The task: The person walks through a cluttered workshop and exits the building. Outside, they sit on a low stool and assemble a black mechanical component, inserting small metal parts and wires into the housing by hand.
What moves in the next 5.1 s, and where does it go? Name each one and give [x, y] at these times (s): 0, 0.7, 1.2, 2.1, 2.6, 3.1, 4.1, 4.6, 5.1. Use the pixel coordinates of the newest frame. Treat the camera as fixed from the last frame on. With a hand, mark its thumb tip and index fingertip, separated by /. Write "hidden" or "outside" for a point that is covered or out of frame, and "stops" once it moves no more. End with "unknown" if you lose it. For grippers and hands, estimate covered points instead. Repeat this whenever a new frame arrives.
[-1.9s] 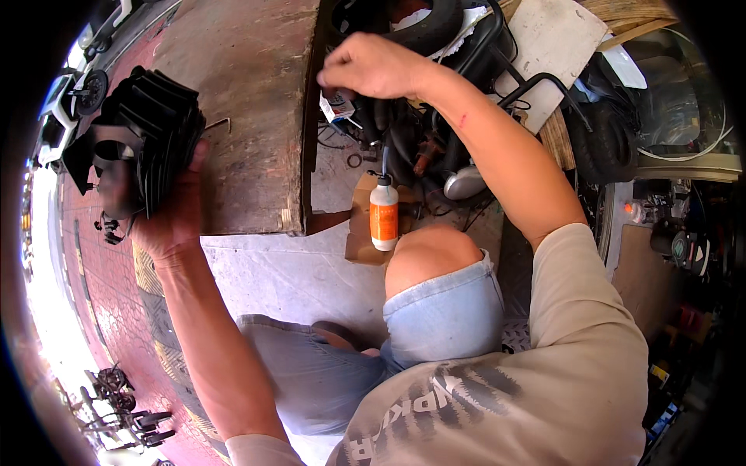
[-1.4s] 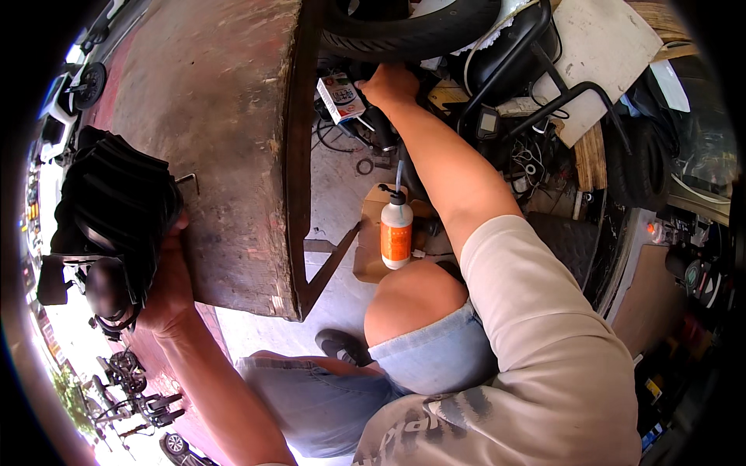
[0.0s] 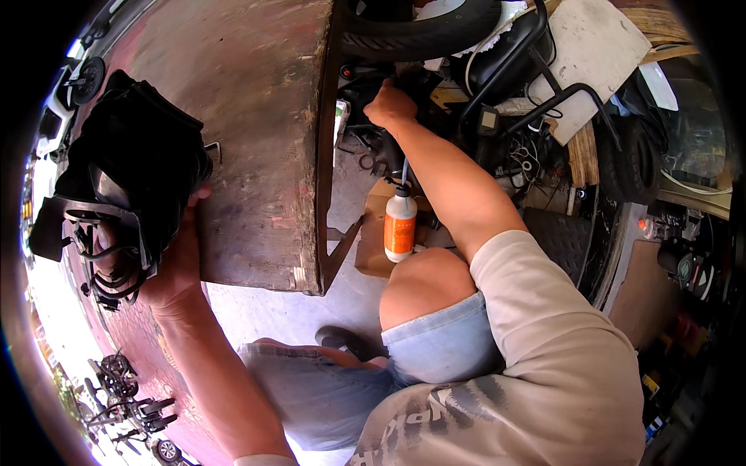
stack of black plastic brackets with wires: [126, 181] [121, 181] [141, 158] [169, 171] [153, 190] [138, 198] [131, 170] [146, 187] [143, 176]
black plastic bracket with round hole: [408, 87] [379, 54] [240, 27] [130, 161] [115, 149] [77, 197] [244, 54] [169, 107] [163, 121]
left hand: [96, 245]/[111, 164] [105, 225]/[119, 139] [128, 187]/[143, 146] [146, 179]/[173, 131] [102, 205]/[162, 116] [91, 202]/[161, 111] [95, 235]/[132, 126] [102, 235]/[132, 137] [93, 234]/[128, 128]
right hand: [375, 106]/[387, 95] [378, 60]/[361, 72] [221, 36]/[243, 46] [100, 142]/[92, 105] [103, 150]/[95, 83] [50, 209]/[65, 136] [223, 17]/[265, 3] [148, 61]/[198, 63] [124, 66]/[181, 66]

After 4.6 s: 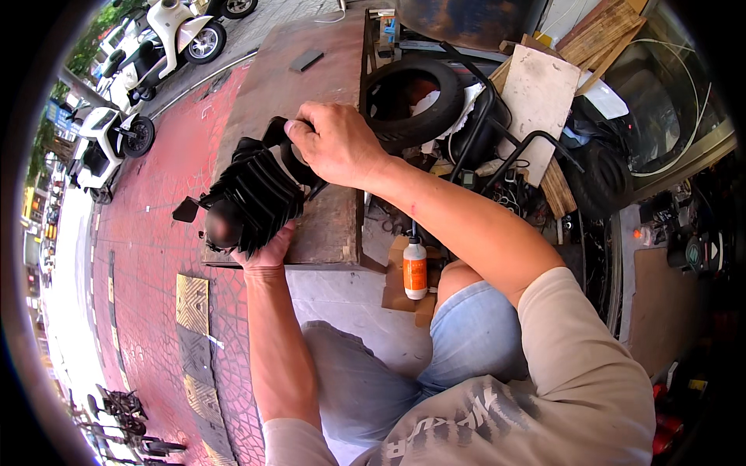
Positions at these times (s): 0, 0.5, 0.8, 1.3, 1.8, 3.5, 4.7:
stack of black plastic brackets with wires: [251, 200] [261, 187] [265, 172] [259, 182] [233, 188] [276, 171] [262, 174]
left hand: [214, 216]/[243, 171] [223, 202]/[249, 162] [226, 193]/[257, 148] [220, 176]/[246, 140] [210, 189]/[228, 166] [219, 198]/[247, 147] [233, 183]/[241, 166]
right hand: [290, 127]/[306, 136] [285, 125]/[302, 135] [287, 109]/[295, 125] [349, 72]/[348, 102] [400, 176]/[403, 168] [254, 169]/[271, 169] [250, 150]/[266, 126]

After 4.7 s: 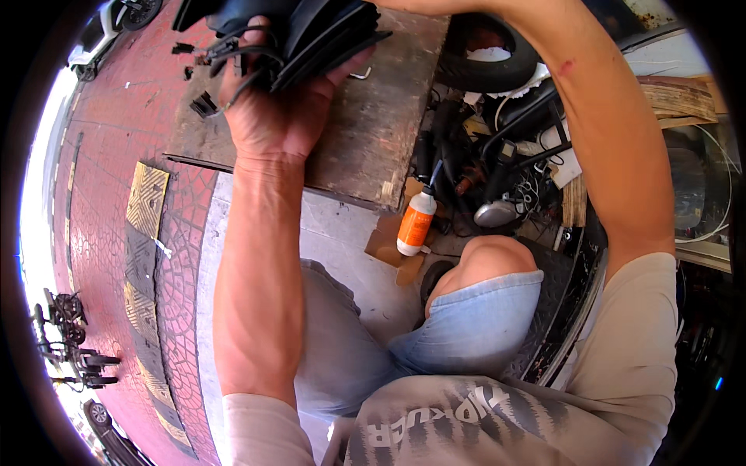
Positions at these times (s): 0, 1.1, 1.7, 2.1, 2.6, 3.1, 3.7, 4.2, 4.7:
stack of black plastic brackets with wires: [297, 37] [301, 42] [282, 42] [304, 32] [312, 57] [296, 68] [297, 98] [310, 89] [307, 107]
black plastic bracket with side flaps: hidden hidden [465, 108] [473, 95] [508, 26] [434, 15] [452, 46] [488, 30] [461, 71]
left hand: [243, 39]/[266, 19] [230, 37]/outside [236, 31]/outside [228, 53]/[292, 11] [212, 83]/[311, 24] [213, 90]/[318, 28] [230, 88]/[311, 50] [231, 90]/[319, 47] [235, 102]/[307, 64]
right hand: outside [465, 104]/[462, 106] [477, 103]/[473, 108] [485, 128]/[486, 118] [570, 96]/[574, 85] [506, 100]/[492, 90] [504, 139]/[501, 132] [552, 138]/[538, 121] [513, 163]/[505, 146]

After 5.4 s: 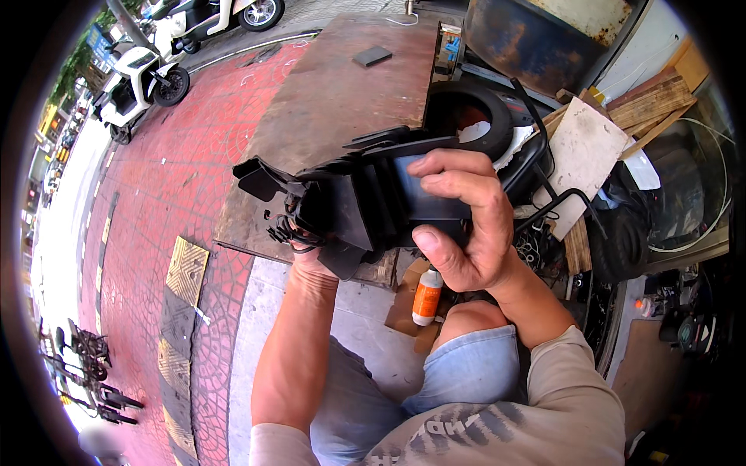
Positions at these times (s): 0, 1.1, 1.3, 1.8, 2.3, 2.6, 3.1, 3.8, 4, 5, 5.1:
stack of black plastic brackets with wires: [344, 207] [363, 199] [374, 197] [384, 200] [392, 214] [382, 190] [367, 185] [264, 179] [270, 175] [236, 181] [235, 185]
black plastic bracket with side flaps: [425, 192] [439, 192] [442, 191] [448, 191] hidden hidden hidden hidden hidden hidden hidden
left hand: [296, 210]/[346, 174] [325, 211]/[357, 176] [331, 207]/[349, 178] [355, 219]/[354, 178] [371, 214]/[373, 192] [356, 208]/[360, 191] [360, 205]/[336, 162] [251, 194]/[271, 170] [247, 195]/[276, 170] [225, 195]/[259, 154] [226, 194]/[259, 154]
right hand: [419, 236]/[437, 181] [423, 153]/[445, 157] [428, 150]/[446, 155] [426, 154]/[445, 157] [468, 133]/[417, 142] [485, 122]/[430, 112] [376, 199]/[372, 173] [264, 183]/[318, 137] [268, 184]/[325, 129] [468, 120]/[445, 137] [444, 187]/[441, 194]

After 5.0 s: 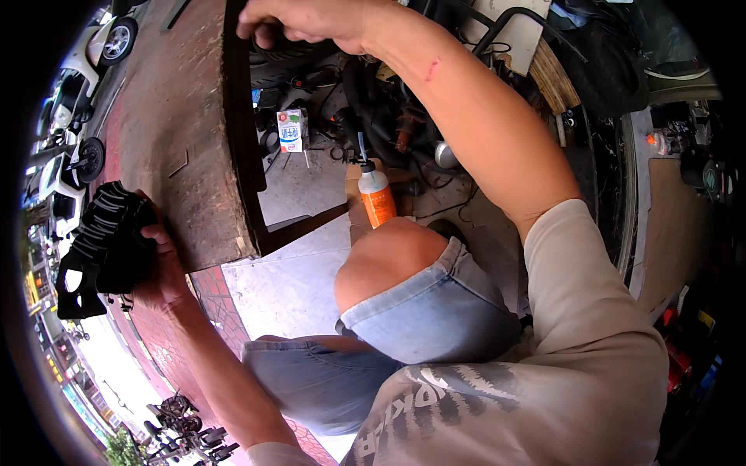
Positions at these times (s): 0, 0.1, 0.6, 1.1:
stack of black plastic brackets with wires: [107, 247] [109, 250] [107, 264] [107, 254]
left hand: [106, 267]/[110, 206] [106, 265]/[111, 205] [111, 275]/[118, 229] [111, 258]/[119, 226]
right hand: [226, 4]/[235, 37] [298, 83]/[308, 89] [259, 117]/[264, 113] [254, 117]/[257, 112]

